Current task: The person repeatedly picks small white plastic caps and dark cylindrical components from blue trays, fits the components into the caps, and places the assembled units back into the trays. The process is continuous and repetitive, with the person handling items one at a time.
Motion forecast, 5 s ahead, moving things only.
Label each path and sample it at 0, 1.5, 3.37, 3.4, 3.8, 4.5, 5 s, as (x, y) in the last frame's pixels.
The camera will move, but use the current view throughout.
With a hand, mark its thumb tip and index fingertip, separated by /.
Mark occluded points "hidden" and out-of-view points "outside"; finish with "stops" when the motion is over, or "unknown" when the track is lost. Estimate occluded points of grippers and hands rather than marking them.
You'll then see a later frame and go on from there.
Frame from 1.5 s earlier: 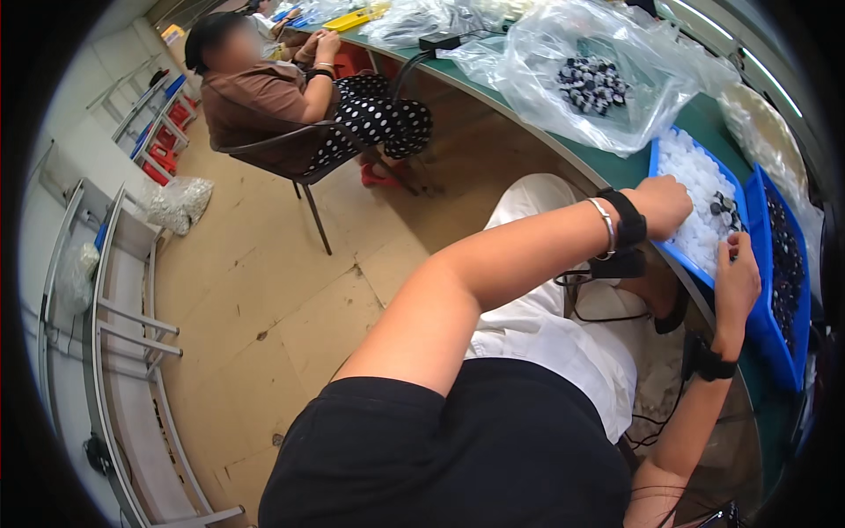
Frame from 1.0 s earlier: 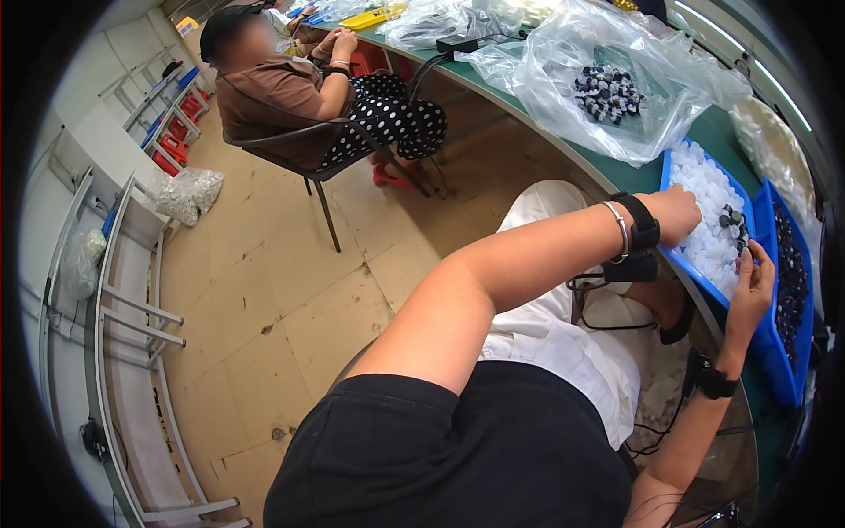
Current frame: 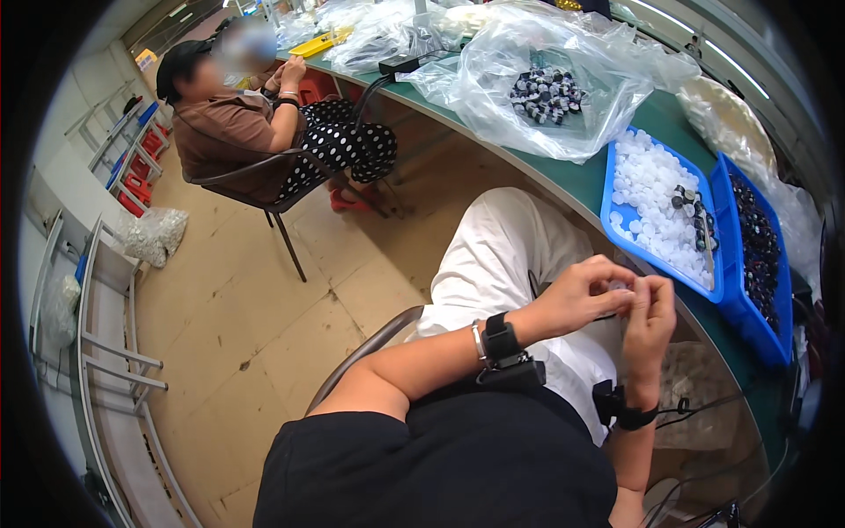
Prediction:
small white plastic cap: (618, 286) (563, 295) (571, 302) stops
left hand: (630, 293)/(635, 285) (559, 284)/(571, 286) (566, 298)/(576, 288) (566, 298)/(576, 288) (567, 298)/(576, 289) (568, 302)/(576, 291) (567, 300)/(573, 301)
right hand: (641, 283)/(635, 288) (586, 310)/(590, 313) (588, 313)/(588, 315) (588, 313)/(588, 315) (587, 312)/(588, 316) stops

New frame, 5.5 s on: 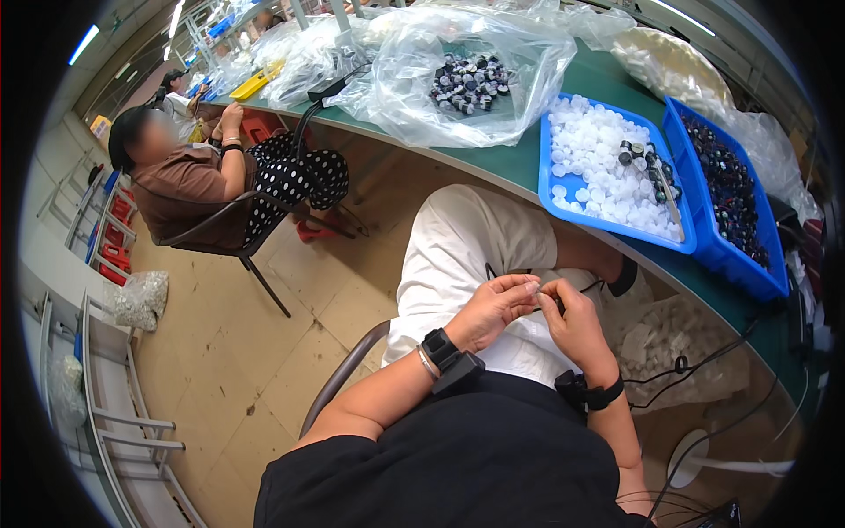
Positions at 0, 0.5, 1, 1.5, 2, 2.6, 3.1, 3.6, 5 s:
dark cylindrical component: (558, 305) (557, 302) (559, 304) (558, 306) (537, 310) hidden hidden (541, 290) (543, 295)
left hand: (530, 285)/(538, 282) (524, 279)/(536, 282) (524, 279)/(536, 284) (529, 287)/(537, 285) (526, 284)/(535, 282) (538, 299)/(538, 288) (540, 303)/(535, 269) (538, 286)/(543, 288) (542, 305)/(544, 290)

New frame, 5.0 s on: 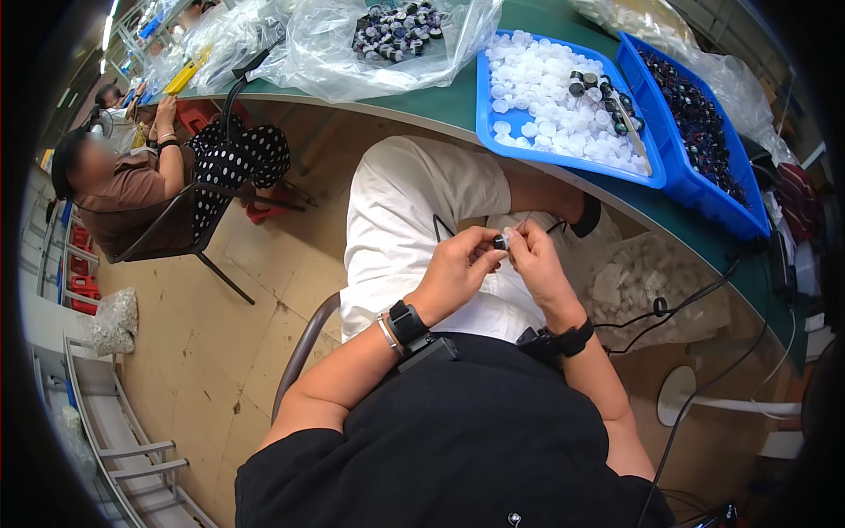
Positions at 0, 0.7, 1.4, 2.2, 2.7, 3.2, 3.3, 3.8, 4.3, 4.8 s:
small white plastic cap: (507, 239) (498, 232) (414, 13) hidden hidden hidden hidden hidden hidden hidden
dark cylindrical component: hidden hidden hidden (575, 87) hidden hidden hidden (527, 250) (538, 249) (535, 250)
left hand: (499, 255)/(499, 238) (486, 226)/(505, 240) (420, 36)/(399, 28) (547, 123)/(539, 110) (532, 92)/(532, 87) (539, 163)/(546, 151) (520, 203)/(533, 192) (480, 223)/(496, 215) (475, 221)/(488, 216) (471, 221)/(490, 216)
right hand: (506, 231)/(508, 240) (489, 246)/(493, 228) (566, 106)/(572, 87) (574, 89)/(579, 81) (607, 90)/(604, 88) (569, 194)/(558, 195) (544, 213)/(539, 213) (511, 234)/(512, 230) (512, 234)/(517, 233) unknown

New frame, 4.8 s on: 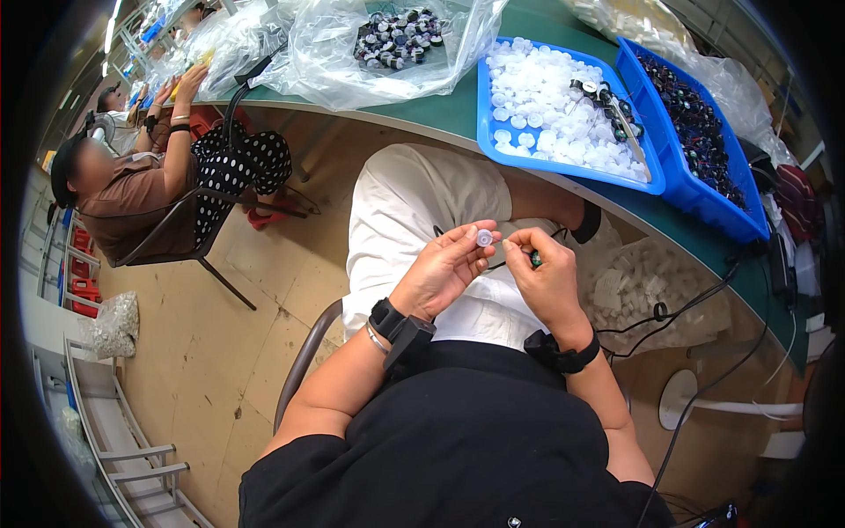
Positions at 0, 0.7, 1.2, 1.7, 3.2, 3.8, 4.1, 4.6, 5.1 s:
small white plastic cap: (483, 238) (488, 241) (494, 245) (492, 244) (493, 246) (496, 252) (502, 254) (506, 249) (511, 243)
dark cylindrical component: (536, 258) (531, 259) (529, 260) (521, 256) hidden hidden (511, 261) stops
left hand: (472, 229)/(492, 224) (477, 231)/(492, 229) (483, 237)/(496, 234) (482, 236)/(495, 233) (495, 248)/(498, 235) (502, 261)/(494, 223) (507, 265)/(501, 231) (503, 262)/(495, 217) (502, 252)/(507, 244)

